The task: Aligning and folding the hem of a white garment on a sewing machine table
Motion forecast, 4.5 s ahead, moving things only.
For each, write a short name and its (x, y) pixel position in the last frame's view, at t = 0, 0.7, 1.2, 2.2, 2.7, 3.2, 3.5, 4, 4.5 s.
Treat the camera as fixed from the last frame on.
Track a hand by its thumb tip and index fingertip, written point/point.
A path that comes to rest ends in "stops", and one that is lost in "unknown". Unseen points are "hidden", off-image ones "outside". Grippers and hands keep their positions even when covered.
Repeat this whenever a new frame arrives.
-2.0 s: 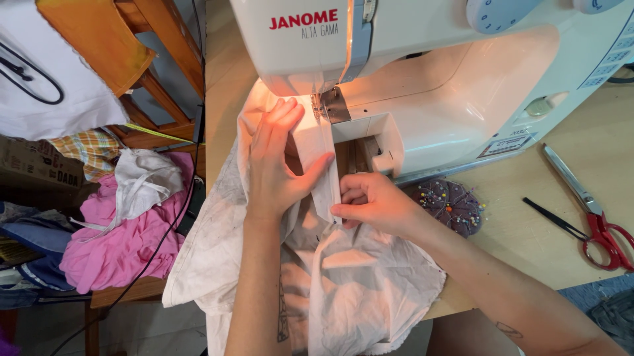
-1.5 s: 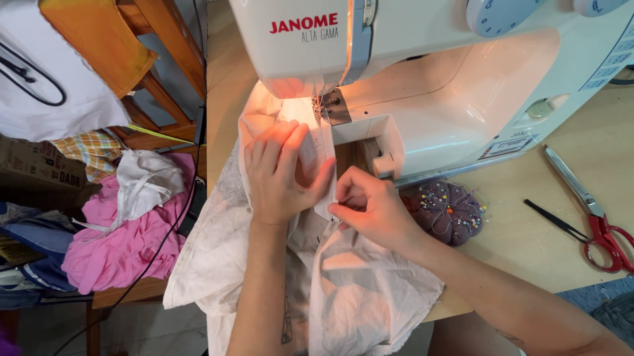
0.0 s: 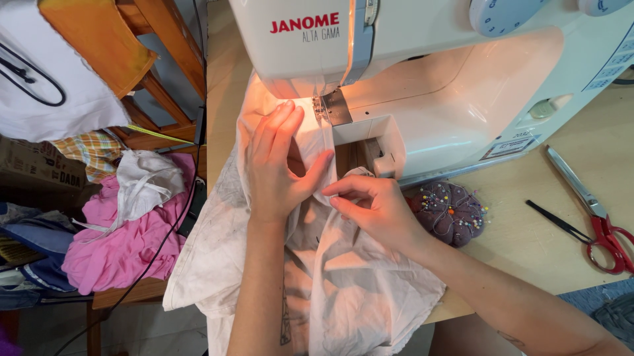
left hand: (333, 150)/(301, 110) (304, 144)/(306, 125) (303, 141)/(304, 122) (296, 166)/(292, 110) (261, 153)/(258, 124) (296, 164)/(311, 133) (299, 153)/(309, 129) (304, 150)/(307, 124) (308, 151)/(309, 123)
right hand: (331, 201)/(324, 193) (330, 208)/(326, 198) (331, 203)/(325, 195) (332, 210)/(327, 189) (336, 203)/(329, 188) (334, 204)/(326, 190) (335, 201)/(326, 186) (339, 200)/(330, 177) (337, 203)/(328, 178)

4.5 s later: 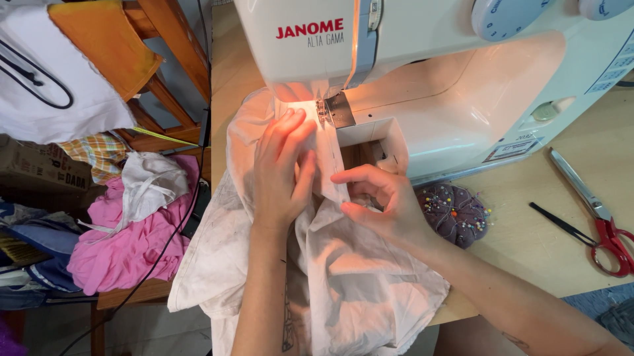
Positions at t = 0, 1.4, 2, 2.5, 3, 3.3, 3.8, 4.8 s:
left hand: (313, 152)/(313, 124) (313, 153)/(316, 124) (307, 142)/(304, 116) (300, 140)/(299, 109) (308, 142)/(295, 104) (308, 143)/(297, 105) (329, 160)/(338, 143) (331, 155)/(330, 158)
right hand: (341, 204)/(332, 178) (341, 196)/(335, 170) (335, 199)/(330, 162) (335, 194)/(331, 152) (334, 185)/(329, 149) (333, 188)/(331, 162) (340, 165)/(348, 163) (344, 159)/(345, 157)

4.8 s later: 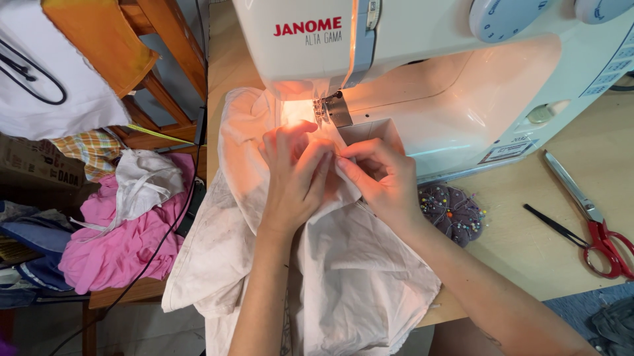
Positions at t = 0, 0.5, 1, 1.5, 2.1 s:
sewing pin: (336, 155) (376, 144) (412, 187) hidden hidden
left hand: (327, 153)/(326, 157) (327, 168)/(308, 143) (304, 169)/(300, 134) (300, 173)/(300, 135) (279, 171)/(276, 152)
right hand: (340, 158)/(342, 156) (389, 136)/(395, 144) (424, 182)/(458, 188) (405, 162)/(416, 173) (343, 187)/(347, 149)

